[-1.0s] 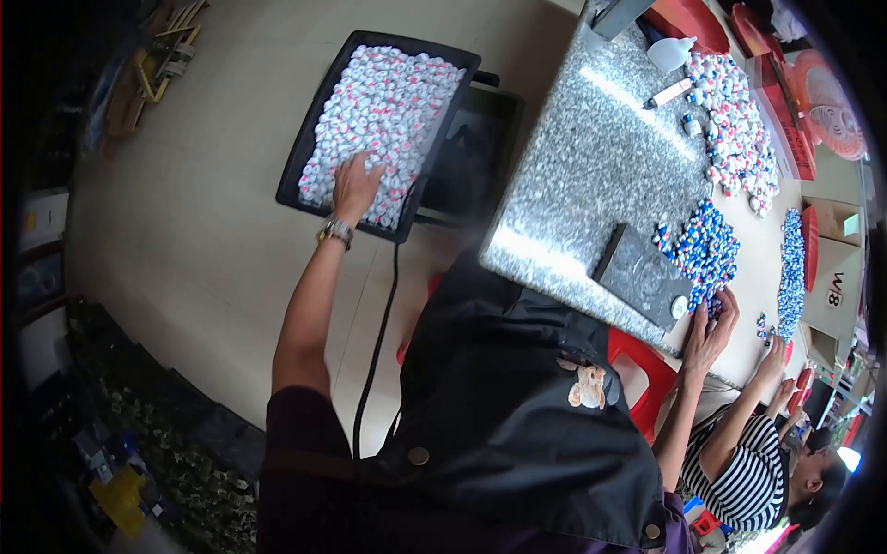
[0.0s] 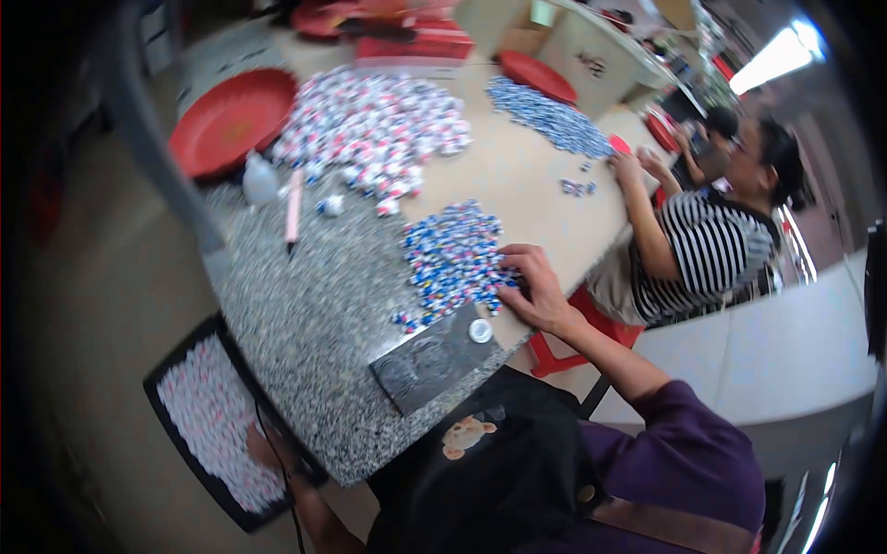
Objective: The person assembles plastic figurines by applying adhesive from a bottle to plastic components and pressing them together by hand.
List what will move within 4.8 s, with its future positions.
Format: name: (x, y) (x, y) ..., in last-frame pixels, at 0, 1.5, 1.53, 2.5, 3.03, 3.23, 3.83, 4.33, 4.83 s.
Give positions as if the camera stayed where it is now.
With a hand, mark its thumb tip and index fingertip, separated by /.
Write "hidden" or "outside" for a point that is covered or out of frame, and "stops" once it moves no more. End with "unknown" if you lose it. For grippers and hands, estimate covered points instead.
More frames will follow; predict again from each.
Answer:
handful of white and pink figurine parts: hidden (413, 530) (417, 527) (339, 280) (325, 324) (330, 327) (354, 366) (381, 406) (425, 422)
white figurine head: hidden hidden hidden hidden hidden hidden (311, 318) (360, 347) (410, 375)
small blue figurine body: hidden hidden hidden (523, 250) (516, 256) (512, 267) (497, 281) (504, 290) (492, 315)
left hand: (264, 423)/(254, 425) (406, 519)/(411, 503) (413, 514)/(416, 495) (357, 287)/(341, 266) (347, 326)/(310, 290) (351, 324)/(324, 302) (315, 325)/(303, 306) (341, 358)/(364, 321) (390, 378)/(407, 353)
right hand: (501, 289)/(505, 264) (527, 263)/(520, 248) (525, 265)/(517, 250) (530, 242)/(517, 240) (522, 243)/(501, 243) (517, 263)/(500, 255) (502, 281)/(491, 271) (513, 277)/(500, 276) (495, 317)/(491, 307)

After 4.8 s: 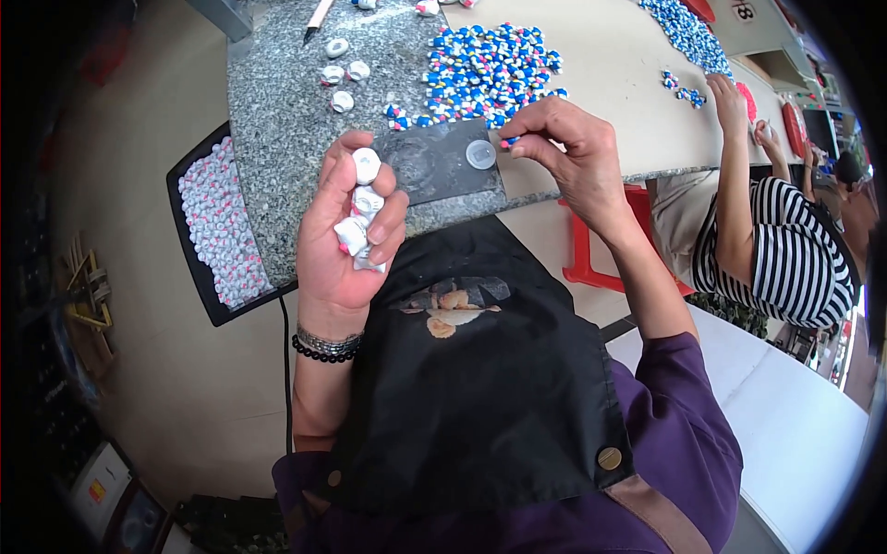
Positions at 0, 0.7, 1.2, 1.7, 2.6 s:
handful of white and pink figurine parts: (360, 229) (375, 247) (431, 232) (443, 240) hidden
white figurine head: (364, 165) (386, 185) (447, 164) (453, 172) (306, 106)
small blue figurine body: (509, 143) (505, 141) (502, 139) (470, 179) hidden
left hand: (339, 161)/(370, 139) (359, 176)/(400, 165) (429, 157)/(447, 167) (451, 169)/(452, 179) (319, 100)/(296, 105)
right hand: (512, 148)/(510, 132) (496, 160)/(495, 153) (507, 146)/(504, 124) (478, 180)/(477, 161) (571, 97)/(566, 91)

